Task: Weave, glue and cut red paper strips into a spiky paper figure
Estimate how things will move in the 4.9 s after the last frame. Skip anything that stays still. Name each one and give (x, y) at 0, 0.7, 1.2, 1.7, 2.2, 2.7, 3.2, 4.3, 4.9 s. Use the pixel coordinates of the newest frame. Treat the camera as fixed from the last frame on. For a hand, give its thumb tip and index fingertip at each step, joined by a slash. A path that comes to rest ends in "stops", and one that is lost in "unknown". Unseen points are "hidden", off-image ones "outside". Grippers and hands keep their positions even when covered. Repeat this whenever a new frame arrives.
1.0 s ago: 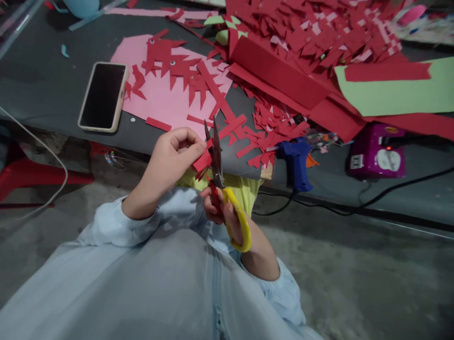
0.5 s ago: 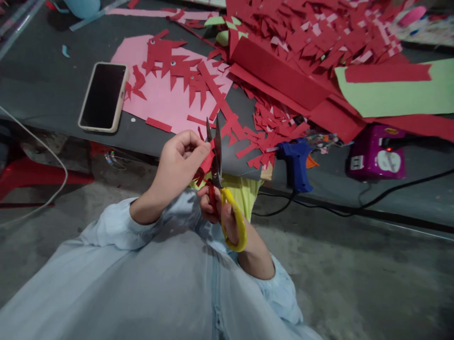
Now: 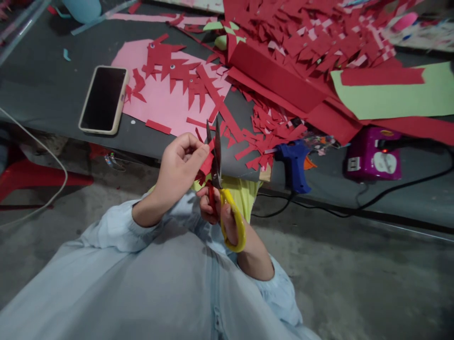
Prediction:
scissors with yellow and red handles: (219, 187) (218, 187) (217, 187) (217, 186) (218, 181) (219, 175) (252, 137) (225, 163) (209, 183)
small spiky red paper cutout: (207, 163) (207, 164) (207, 165) (207, 164) (207, 164) (209, 155) (192, 140) (167, 147) (187, 147)
left hand: (213, 145)/(202, 157) (211, 147)/(200, 158) (213, 146)/(200, 159) (213, 148)/(201, 159) (212, 148)/(201, 159) (214, 138)/(203, 150) (200, 118)/(190, 131) (181, 138)/(171, 146) (198, 140)/(191, 146)

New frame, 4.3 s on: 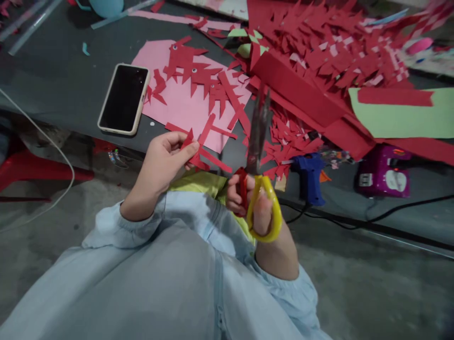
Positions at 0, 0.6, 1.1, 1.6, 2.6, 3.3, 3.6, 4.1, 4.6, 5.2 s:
scissors with yellow and red handles: (253, 172) (230, 189) (234, 186) (234, 186) hidden (258, 176) (291, 161) (299, 150) (290, 151) (267, 152)
small spiky red paper cutout: (193, 151) (213, 153) (222, 157) (225, 159) (220, 160) (218, 152) (218, 148) (231, 167) (226, 168) (218, 175)
short red paper strip: hidden hidden hidden hidden hidden hidden hidden (215, 131) (210, 142) (195, 144)
left hand: (210, 144)/(196, 150) (227, 147)/(216, 151) (236, 152)/(224, 158) (242, 154)/(222, 162) (228, 156)/(218, 162) (234, 153)/(219, 153) (223, 152)/(220, 149) (214, 160)/(233, 159) (219, 162)/(220, 161) (222, 152)/(213, 147)
right hand: (258, 198)/(229, 186) (234, 210)/(211, 202) (236, 204)/(214, 199) (234, 199)/(216, 201) unknown

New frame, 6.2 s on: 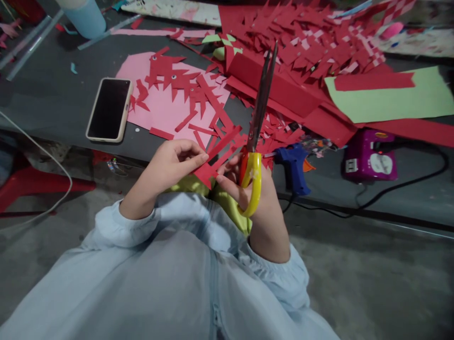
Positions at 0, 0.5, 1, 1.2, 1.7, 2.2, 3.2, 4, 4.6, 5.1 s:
scissors with yellow and red handles: (252, 150) (250, 174) (219, 188) (218, 186) (216, 185) (214, 185) (213, 183) (212, 184) (275, 157) (274, 152)
small spiky red paper cutout: (206, 172) (195, 152) (197, 152) (200, 158) (202, 160) (200, 161) (199, 161) (199, 162) (197, 174) (203, 175)
left hand: (215, 157)/(204, 163) (200, 136)/(190, 145) (199, 139)/(195, 146) (207, 144)/(199, 154) (208, 146)/(197, 159) (208, 148)/(198, 157) (205, 148)/(198, 160) (204, 148)/(199, 158) (208, 156)/(202, 162) (215, 161)/(209, 166)
right hand: (213, 176)/(230, 166) (263, 195)/(229, 190) (218, 205)/(204, 204) (220, 204)/(204, 203) (215, 201)/(203, 200) (211, 197)/(202, 201) (207, 196)/(201, 203) (209, 194)/(204, 207) (236, 175)/(248, 175) (227, 167)/(245, 166)

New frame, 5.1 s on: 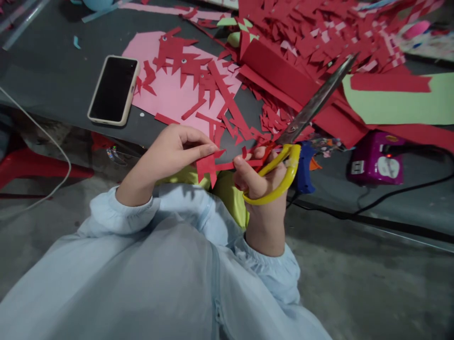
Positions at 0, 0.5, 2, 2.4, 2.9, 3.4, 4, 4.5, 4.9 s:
scissors with yellow and red handles: (284, 144) (280, 141) (224, 178) (225, 177) (223, 177) (221, 176) (220, 174) (276, 139) (277, 132)
small spiky red paper cutout: (207, 164) (213, 164) (208, 140) (211, 142) (212, 144) (211, 145) (212, 147) (209, 153) (212, 146)
left hand: (221, 150)/(214, 155) (222, 158)/(211, 168) (220, 133)/(204, 139) (225, 136)/(207, 144) (222, 140)/(204, 147) (219, 141)/(197, 146) (220, 141)/(201, 148) (222, 159)/(201, 165) (211, 150)/(202, 141)
right hand: (233, 157)/(251, 158) (233, 155)/(250, 153) (221, 197)/(208, 195) (222, 198)/(208, 194) (220, 191)/(208, 193) (218, 189)/(208, 194) (217, 185)/(210, 199) (240, 157)/(250, 158) (229, 152)/(248, 150)

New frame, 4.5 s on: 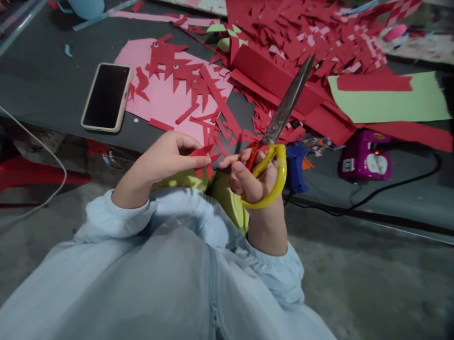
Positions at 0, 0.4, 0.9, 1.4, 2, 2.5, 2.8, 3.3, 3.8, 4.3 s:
scissors with yellow and red handles: (268, 143) (268, 135) (263, 135) (258, 137) (263, 138) (262, 136) (261, 135) (256, 138) (264, 127) (261, 128)
small spiky red paper cutout: (204, 158) (207, 151) (208, 153) (208, 153) (207, 152) (208, 155) (209, 154) (207, 147) (210, 153) (208, 151)
left hand: (217, 164)/(197, 169) (206, 155)/(197, 146) (206, 149)/(198, 148) (207, 148)/(198, 151) (204, 148)/(198, 148) (193, 152)/(206, 153) (197, 139)/(207, 137) (201, 150)/(197, 133) (206, 156)/(205, 139) (202, 152)/(201, 139)
right hand: (233, 161)/(244, 161) (223, 156)/(242, 153) (218, 155)/(241, 153) (215, 160)/(238, 155) (219, 161)/(242, 156) (220, 156)/(236, 157) (212, 161)/(238, 155) (210, 165)/(237, 155) (218, 146)/(242, 145) (217, 146)/(242, 144)

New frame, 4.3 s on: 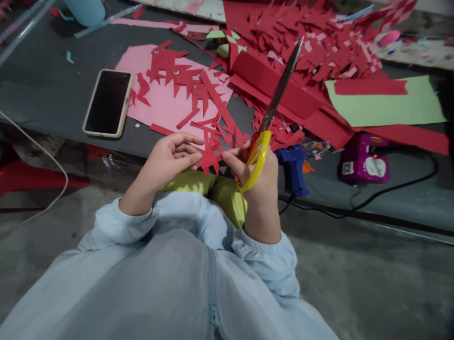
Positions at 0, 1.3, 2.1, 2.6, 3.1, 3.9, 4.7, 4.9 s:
scissors with yellow and red handles: (262, 132) (120, 101) (50, 85) stops
left hand: (204, 157)/(203, 144) (109, 118)/(108, 125) (36, 106)/(40, 117) (119, 101)/(128, 107) (173, 129)/(177, 125) (185, 128)/(184, 131) (232, 130)/(240, 127) (239, 128)/(244, 127)
right hand: (219, 151)/(243, 148) (143, 129)/(153, 116) (150, 131)/(159, 143) (214, 139)/(216, 152) (222, 141)/(219, 149) (241, 145)/(232, 152) (331, 141)/(312, 135) (327, 135)/(306, 129)

